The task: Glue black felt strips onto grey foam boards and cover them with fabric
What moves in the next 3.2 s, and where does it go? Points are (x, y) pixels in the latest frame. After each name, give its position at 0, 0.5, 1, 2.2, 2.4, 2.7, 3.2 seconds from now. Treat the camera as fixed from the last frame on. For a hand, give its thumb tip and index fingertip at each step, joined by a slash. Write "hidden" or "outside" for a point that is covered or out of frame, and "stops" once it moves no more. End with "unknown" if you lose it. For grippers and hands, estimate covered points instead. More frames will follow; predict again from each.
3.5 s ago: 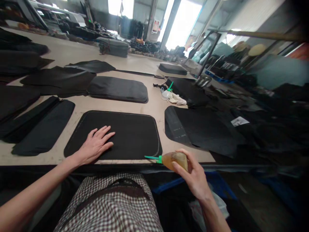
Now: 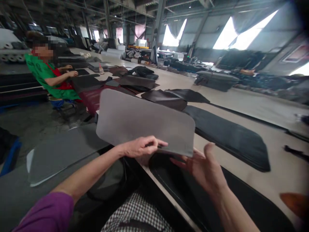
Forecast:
grey foam board: (145, 124) (150, 148) (152, 151) (211, 193) (213, 192) (209, 191) (205, 189)
left hand: (156, 148)/(153, 150) (122, 130)/(118, 122) (118, 136)/(114, 133) (183, 157)/(176, 144) (184, 157)/(177, 142) (180, 156)/(175, 142) (177, 157)/(173, 143)
right hand: (201, 143)/(180, 144) (182, 152)/(183, 145) (190, 155)/(190, 147) outside outside outside outside

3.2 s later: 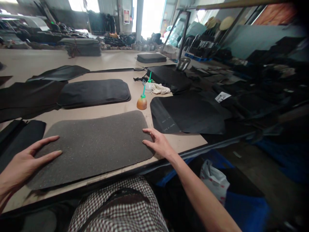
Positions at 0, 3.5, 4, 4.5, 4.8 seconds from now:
grey foam board: (96, 148) (105, 148) (110, 145) (99, 145) (99, 145)
left hand: (60, 150)/(56, 139) (58, 160)/(55, 145) (56, 160)/(57, 147) (104, 138)/(99, 124) (106, 136)/(101, 124)

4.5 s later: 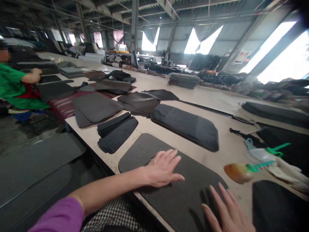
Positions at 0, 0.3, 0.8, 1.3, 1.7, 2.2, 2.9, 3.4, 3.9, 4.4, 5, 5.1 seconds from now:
amber glue bottle with green nozzle: (238, 173) (238, 173) (238, 173) (238, 173) (238, 173) (238, 173) (238, 173) (238, 173) (243, 172) (188, 160) (148, 159) (144, 161)
left hand: (182, 179)/(180, 158) (179, 175)/(175, 155) (168, 187)/(164, 160) (150, 178)/(153, 159) (149, 179)/(154, 162) (167, 202)/(183, 188) (163, 201)/(180, 187) (168, 200)/(185, 188) (167, 198)/(181, 186) (168, 200)/(177, 179) (161, 194)/(164, 172) (161, 194)/(164, 172)

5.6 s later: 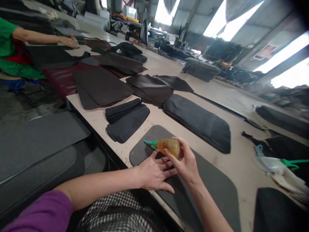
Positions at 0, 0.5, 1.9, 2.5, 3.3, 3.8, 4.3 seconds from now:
amber glue bottle with green nozzle: (168, 148) (176, 136) (179, 144) (193, 140) (289, 213) outside (168, 177)
left hand: (176, 194)/(179, 170) (177, 194)/(179, 170) (177, 190)/(179, 170) (174, 170)/(175, 152) (169, 166)/(173, 151) (166, 152)/(166, 146) (139, 157)/(137, 156)
right hand: (166, 151)/(172, 139) (175, 135)/(182, 131) (182, 144)/(182, 140) (190, 141)/(196, 133) (283, 213)/(294, 203) outside (163, 182)/(171, 168)

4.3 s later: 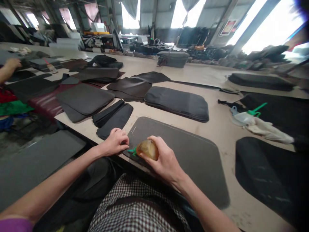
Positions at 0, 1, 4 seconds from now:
amber glue bottle with green nozzle: (147, 150) (287, 226) (236, 131)
left hand: (128, 146)/(127, 146) (128, 146)/(124, 143) (108, 91)/(108, 94)
right hand: (143, 154)/(147, 142) outside/(293, 210) (219, 134)/(213, 133)

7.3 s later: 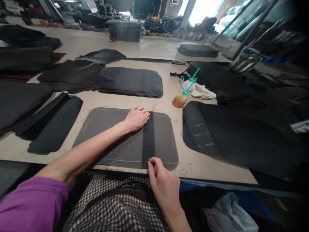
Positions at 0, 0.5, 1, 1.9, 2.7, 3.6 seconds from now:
black felt strip: hidden hidden hidden (89, 160) (105, 138) (106, 136)
left hand: (150, 119)/(148, 118) (114, 116)/(119, 110) (61, 130)/(64, 129) (73, 136)/(84, 133) (111, 109)/(110, 111) (110, 113)/(114, 113)

